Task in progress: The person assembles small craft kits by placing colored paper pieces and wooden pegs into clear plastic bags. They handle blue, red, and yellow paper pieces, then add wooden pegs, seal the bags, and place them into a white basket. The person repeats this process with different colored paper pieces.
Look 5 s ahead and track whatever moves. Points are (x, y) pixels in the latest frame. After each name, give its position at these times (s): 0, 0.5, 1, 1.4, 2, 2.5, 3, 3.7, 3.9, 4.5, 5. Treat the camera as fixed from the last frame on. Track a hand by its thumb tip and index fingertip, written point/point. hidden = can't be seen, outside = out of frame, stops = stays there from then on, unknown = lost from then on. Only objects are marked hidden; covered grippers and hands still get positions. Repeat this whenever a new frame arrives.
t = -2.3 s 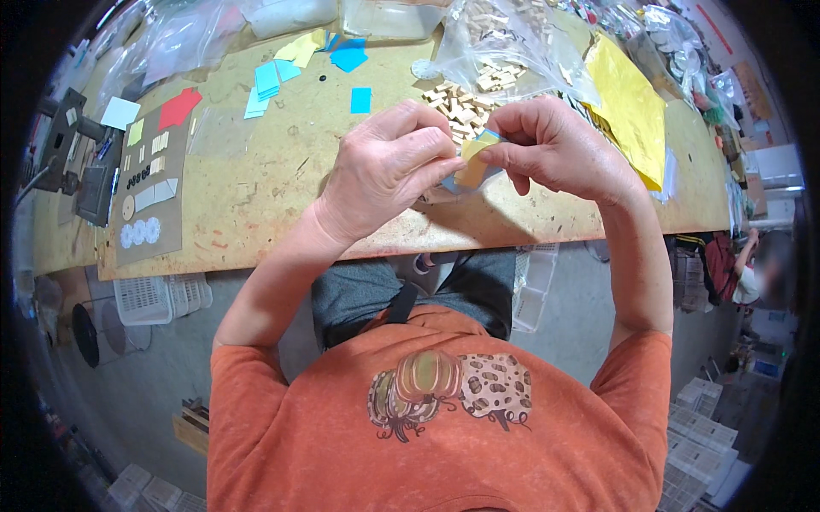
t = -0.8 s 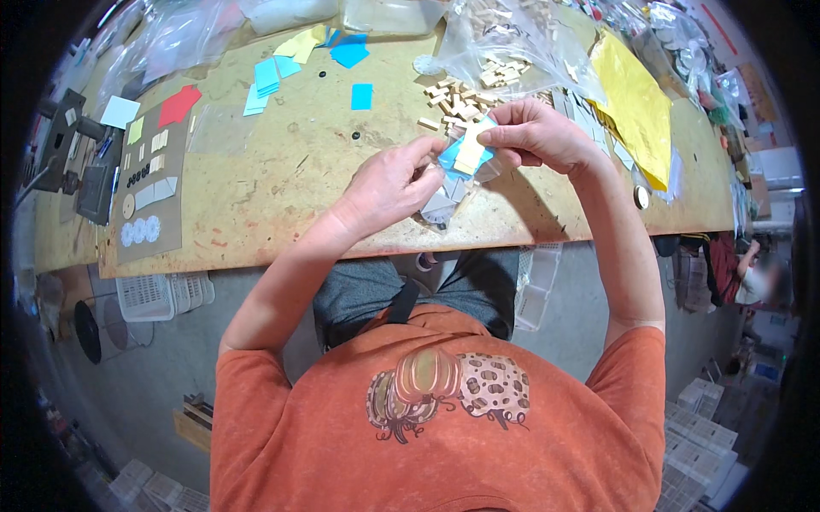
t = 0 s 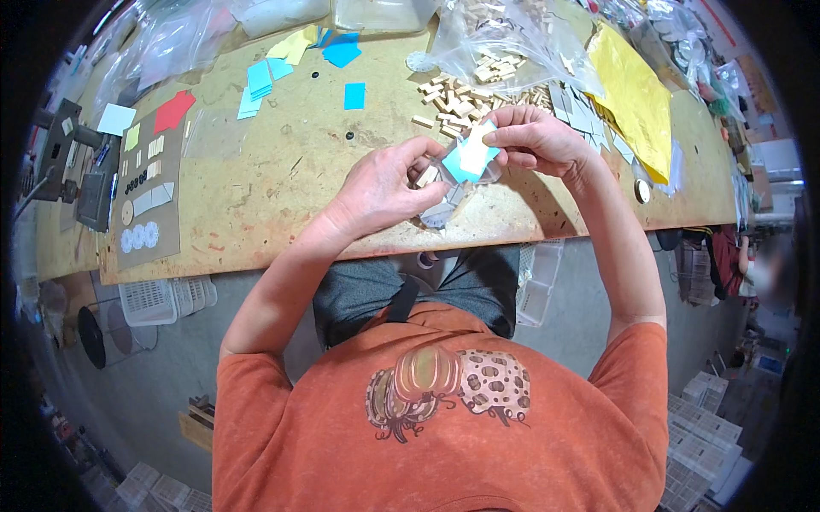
clear zip bag of kit parts: (447, 197) (435, 201) (427, 208) (428, 197) (433, 175) (418, 202) (400, 217) (335, 270) (426, 271) (488, 260) (532, 251)
bunch of blue and yellow paper pieces: (471, 155) (460, 161) (444, 177) (431, 189) (436, 182) (427, 203) hidden hidden hidden hidden (532, 251)
left hand: (442, 185)/(438, 162) (439, 156)/(447, 138) (440, 144)/(435, 149) (433, 133)/(431, 141) (426, 133)/(427, 125) (442, 172)/(438, 175) (450, 202)/(446, 196) (455, 308)/(463, 302) (456, 291)/(464, 289) (458, 270)/(446, 267) (359, 226)/(359, 235)
right hand: (486, 138)/(479, 139) (475, 147)/(469, 150) (460, 163)/(465, 168) (452, 157)/(452, 163) (470, 159)/(469, 156) (475, 167)/(469, 162) (474, 201)/(474, 194) (533, 296)/(541, 294) (568, 286)/(573, 283) (523, 264)/(518, 258) (398, 310)/(402, 310)

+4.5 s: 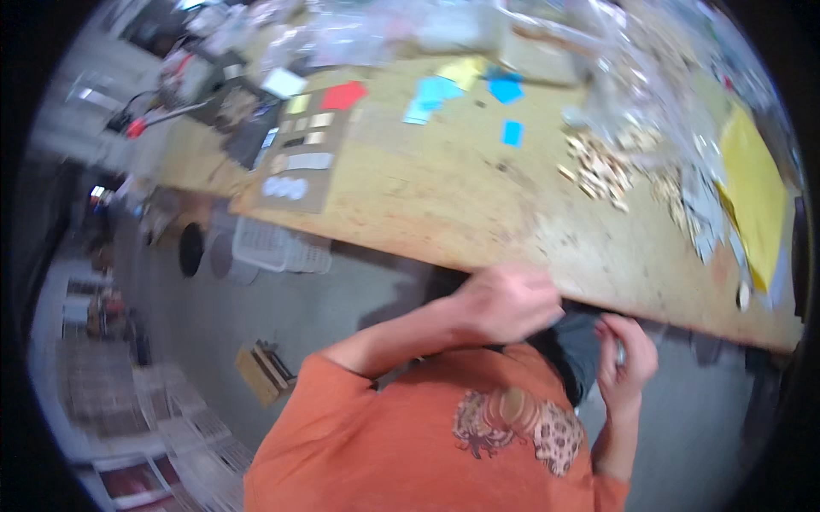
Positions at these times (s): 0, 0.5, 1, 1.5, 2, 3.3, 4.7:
clear zip bag of kit parts: (587, 320) (631, 323) stops
left hand: (551, 314)/(541, 308) (476, 249)/(473, 258) (473, 238)/(466, 240) (467, 226)/(464, 230) (479, 232)/(474, 234) (617, 318)/(624, 319) (697, 338)/(692, 323)
right hand: (610, 326)/(607, 319) (487, 336)/(491, 339) (505, 332)/(501, 330) (532, 320)/(526, 319) (529, 322)/(525, 322) (601, 341)/(603, 335) (597, 346)/(600, 338)

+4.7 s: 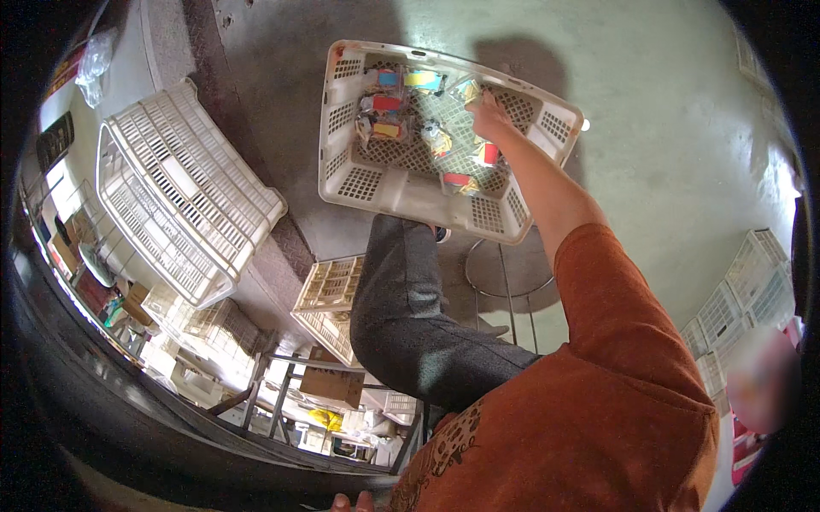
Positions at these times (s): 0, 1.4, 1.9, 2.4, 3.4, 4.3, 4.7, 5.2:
kit bag with red paper: (382, 104) (382, 104) (382, 104) (386, 105) (377, 126) stops
kit bag showing wooden pegs: (437, 138) (437, 135) (467, 115) (481, 107) stops
left hand: (379, 501)/(361, 478) (374, 489)/(351, 469) (371, 487)/(348, 466) (364, 474)/(342, 455) (370, 474)/(345, 457) (389, 506)/(368, 497) (389, 504)/(386, 496) (388, 511)/(389, 502)
right hand: (482, 120)/(468, 108) (448, 158)/(427, 144) (465, 131)/(464, 116) (375, 138)/(362, 123) (428, 109)/(417, 94) (487, 220)/(485, 216) (497, 146)/(499, 129) (500, 121)/(496, 112)

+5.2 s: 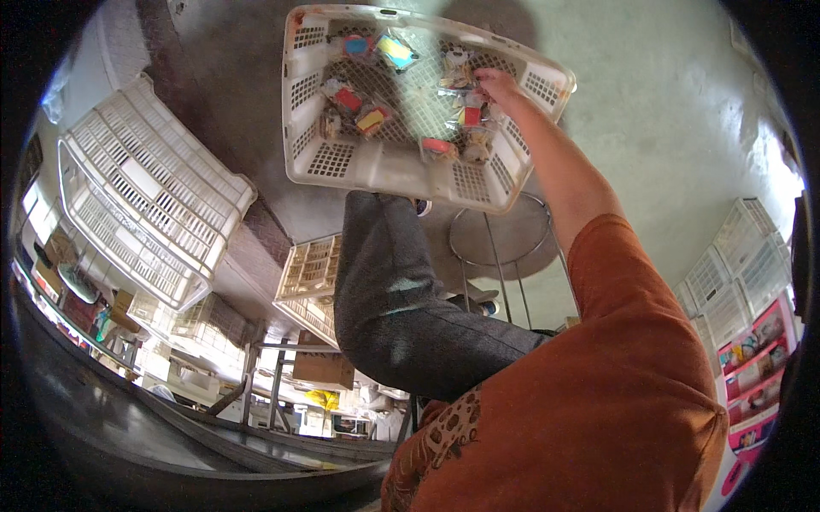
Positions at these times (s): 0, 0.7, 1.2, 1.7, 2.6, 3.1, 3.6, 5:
clear zip bag of kit parts: (396, 51) (396, 51) (396, 51) (396, 51) (394, 49) (422, 149) (496, 233) (506, 242)
bunch of blue and yellow paper pieces: (396, 51) (396, 51) (396, 51) (396, 51) (394, 49) (421, 151) (494, 231) (504, 241)
left hand: outside/(400, 510) (386, 509)/(386, 502) (387, 505)/(387, 498) (375, 500)/(376, 491) (354, 485)/(357, 475) (365, 497)/(368, 490) (350, 504)/(363, 502) outside
right hand: (479, 82)/(474, 72) (473, 147)/(474, 147) (476, 157)/(477, 151) (435, 146)/(431, 138) (398, 56)/(422, 36) (418, 149)/(422, 141) (482, 236)/(482, 228) (502, 247)/(501, 231)

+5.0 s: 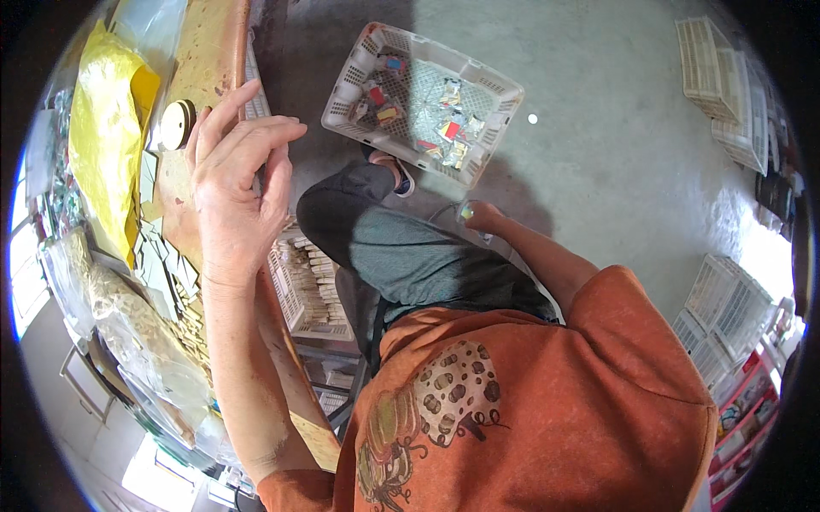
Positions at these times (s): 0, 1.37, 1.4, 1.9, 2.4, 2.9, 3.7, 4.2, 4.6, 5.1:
clear zip bag of kit parts: (469, 215) (433, 179) (432, 184) (303, 370) (289, 399) (282, 404) (298, 409) (280, 410) (287, 411) (293, 403)
bunch of blue and yellow paper pieces: (468, 214) (435, 187) (431, 194) (299, 404) hidden hidden hidden hidden (283, 439) (288, 433)
left hand: (274, 151)/(296, 133) (295, 214)/(276, 177) (322, 246)/(291, 204) (293, 451)/(288, 450) (304, 458)/(294, 464) (302, 463)/(289, 472) (300, 461)/(301, 457) (291, 463)/(287, 461) (284, 470)/(282, 464) (290, 463)/(288, 457)
right hand: (466, 225)/(467, 216) (400, 220)/(387, 193) (392, 235)/(378, 201) (304, 426)/(283, 421) (278, 449)/(297, 444) (277, 442)/(287, 444) (291, 465)/(294, 461) (270, 454)/(278, 452) (284, 459)/(268, 433) (293, 446)/(286, 432)

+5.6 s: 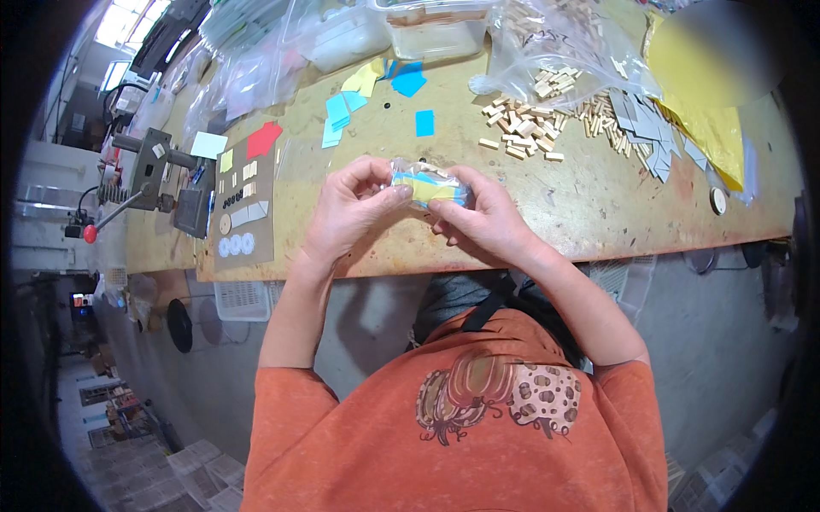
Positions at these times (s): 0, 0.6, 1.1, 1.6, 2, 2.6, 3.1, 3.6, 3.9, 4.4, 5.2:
clear zip bag of kit parts: (429, 188) (432, 186) (438, 171) (447, 169) (443, 173) (387, 193) (359, 202) (365, 191) (372, 175) (424, 147) (431, 111)
bunch of blue and yellow paper pieces: (430, 191) (431, 183) (363, 148) (337, 117) stops
bunch of red paper pieces: (263, 140) (263, 140) (263, 140) (263, 140) (263, 140) (263, 140) (263, 140) (270, 139) (269, 141) (269, 139) (390, 136)
left hand: (406, 190)/(404, 185) (399, 179)/(404, 181) (344, 144)/(348, 149) (325, 107)/(313, 107) (414, 185)/(407, 147) (371, 203)/(371, 199) (259, 149)/(248, 154) (278, 146)/(258, 152) (275, 145)/(257, 148) (273, 146)/(257, 144) (383, 154)/(374, 145)
right hand: (432, 203)/(431, 188) (441, 195)/(437, 176) (460, 183)/(453, 172) (474, 173)/(460, 165) (463, 181)/(448, 168) (400, 203)/(383, 177) (376, 182)/(375, 174) (387, 172)/(392, 167) (389, 154)/(394, 150) (441, 103)/(443, 103) (389, 124)/(368, 134)

